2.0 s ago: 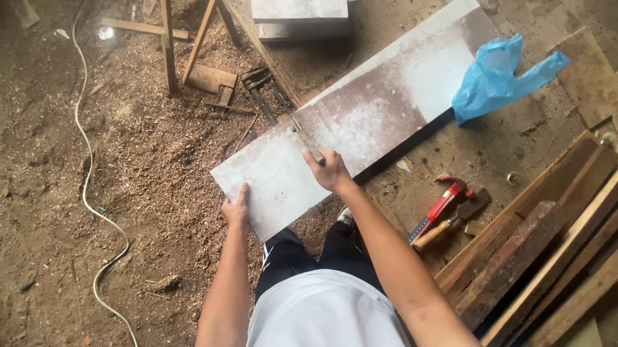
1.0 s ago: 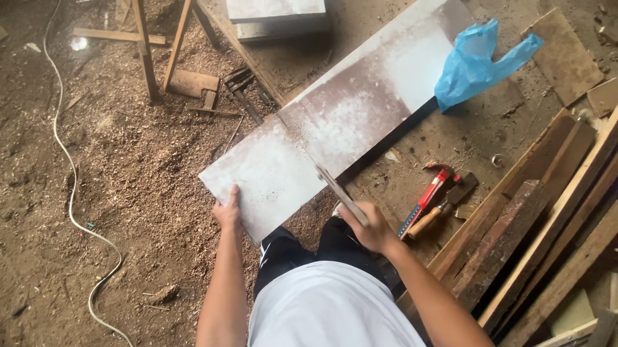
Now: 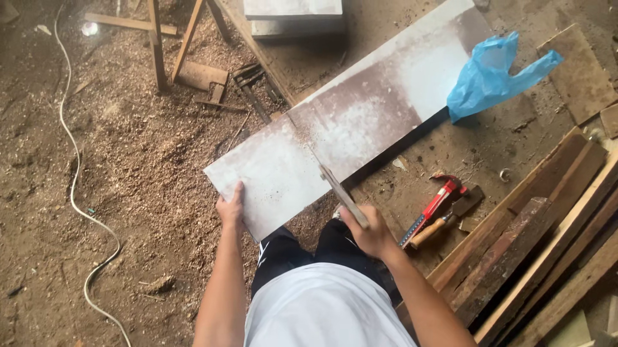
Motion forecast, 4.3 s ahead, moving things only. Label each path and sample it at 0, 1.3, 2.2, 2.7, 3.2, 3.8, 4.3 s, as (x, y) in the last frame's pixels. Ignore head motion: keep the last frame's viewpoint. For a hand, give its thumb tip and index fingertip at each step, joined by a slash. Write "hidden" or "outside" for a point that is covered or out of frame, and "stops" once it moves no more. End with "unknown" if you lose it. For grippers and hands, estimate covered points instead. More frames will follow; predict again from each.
hand saw: (326, 173) (316, 157) (317, 173) (289, 124) (314, 166) (322, 176) (291, 122)
right hand: (342, 208)/(355, 227) (326, 184)/(335, 203) (329, 208)/(341, 228) (285, 133)/(295, 151) (326, 199)/(335, 217) (340, 211)/(354, 229) (288, 133)/(300, 150)

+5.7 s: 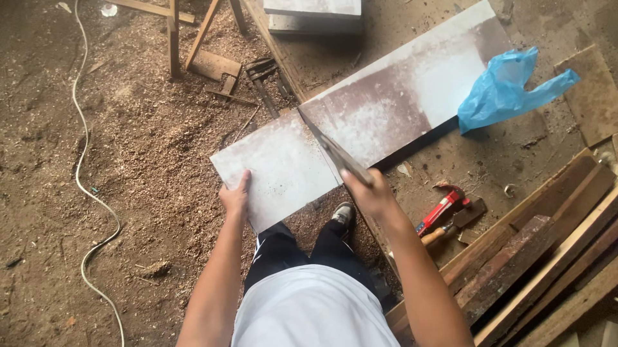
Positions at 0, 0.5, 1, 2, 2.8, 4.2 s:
hand saw: (330, 147) (323, 142) (314, 129) (310, 128) (322, 154) (312, 139)
right hand: (346, 176)/(352, 194) (332, 168)/(338, 181) (316, 145)/(322, 160) (310, 141)/(319, 158) (328, 176)/(338, 193) (314, 159)/(323, 174)

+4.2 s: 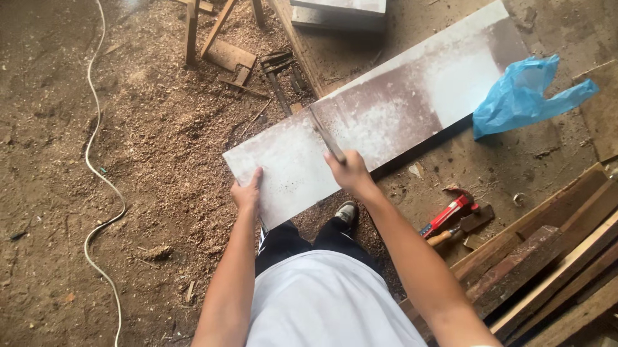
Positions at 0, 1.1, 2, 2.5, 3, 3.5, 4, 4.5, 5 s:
hand saw: (325, 135) (330, 143) (343, 152) (338, 142) (364, 182) (338, 142) (354, 170) (362, 176) (324, 137)
right hand: (326, 156)/(334, 171) (333, 168)/(343, 188) (352, 182)/(361, 200) (343, 165)/(351, 182) (389, 234)/(402, 255) (347, 169)/(354, 186) (371, 208)/(382, 226) (380, 218)/(389, 240) (325, 159)/(333, 177)

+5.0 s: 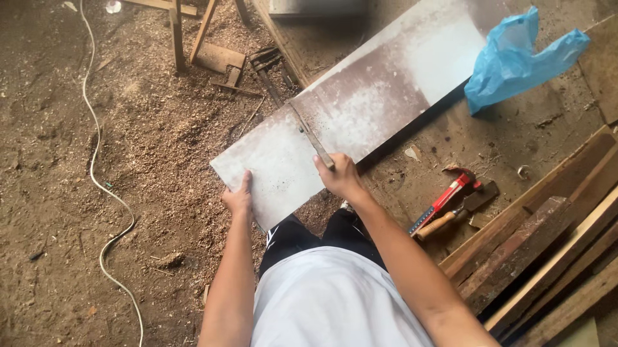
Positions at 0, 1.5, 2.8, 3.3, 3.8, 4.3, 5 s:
hand saw: (310, 134) (309, 127) (335, 170) (300, 118) (327, 152) (326, 160) (315, 148)
right hand: (313, 156)/(325, 173) (313, 148)/(323, 163) (355, 208)/(373, 228) (303, 131)/(314, 146) (341, 178)/(348, 197) (345, 194)/(353, 211) (324, 176)/(335, 197)

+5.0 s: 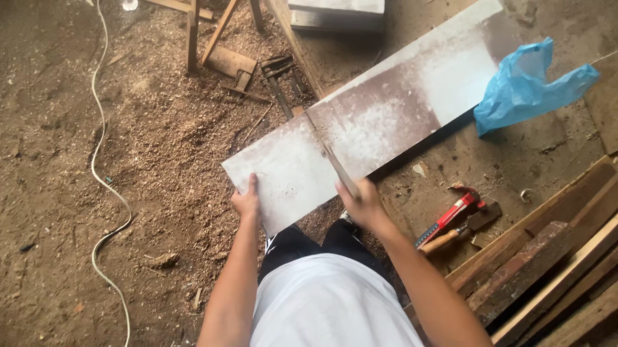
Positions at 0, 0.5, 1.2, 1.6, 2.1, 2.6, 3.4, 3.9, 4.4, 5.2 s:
hand saw: (330, 155) (327, 143) (350, 169) (338, 157) (341, 153) (364, 186) (364, 172) (376, 175) (350, 134) (345, 144)
long white and brown board: (375, 113) (374, 114) (373, 111) (370, 114) (370, 113) (371, 112) (371, 113) (382, 122) stops
left hand: (256, 172)/(250, 178) (256, 173)/(249, 181) (255, 171)/(249, 179) (253, 168)/(246, 175) (254, 169)/(247, 176) (255, 168)/(250, 175) (256, 169)/(249, 178) (272, 150)/(256, 147) (280, 141)/(275, 150) (291, 142)/(274, 153)
right hand: (337, 183)/(346, 204) (331, 166)/(337, 184) (366, 205)/(373, 225) (347, 187)/(358, 208) (351, 179)/(357, 197) (389, 238)/(405, 260) (384, 214)/(398, 235) (401, 215)/(407, 225) (357, 148)/(357, 163) (348, 164)/(355, 181)

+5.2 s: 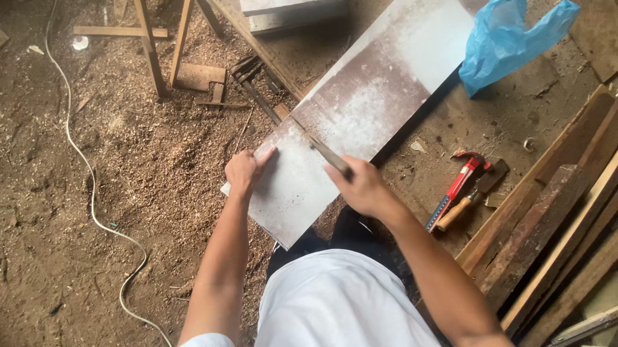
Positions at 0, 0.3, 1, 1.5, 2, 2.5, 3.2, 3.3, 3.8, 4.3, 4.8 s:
hand saw: (320, 147) (301, 131) (322, 147) (338, 176) (308, 134) (342, 162) (337, 175) (330, 166) (310, 149) (318, 146) (326, 151)
left hand: (270, 150)/(256, 164) (273, 152)/(257, 167) (279, 154)/(262, 170) (279, 156)/(262, 170) (277, 157)/(261, 166) (278, 157)/(263, 167) (277, 160)/(263, 172) (280, 162)/(262, 176) (283, 162)/(265, 174) (283, 163)/(266, 175) (283, 163)/(265, 180)
right hand: (326, 168)/(339, 182) (298, 141)/(315, 151) (330, 168)/(342, 180) (350, 212)/(369, 227) (303, 146)/(320, 159) (359, 191)/(374, 209) (352, 210)/(371, 227) (341, 192)/(359, 206) (309, 161)/(324, 173) (325, 159)/(336, 167) (335, 169)/(343, 170)

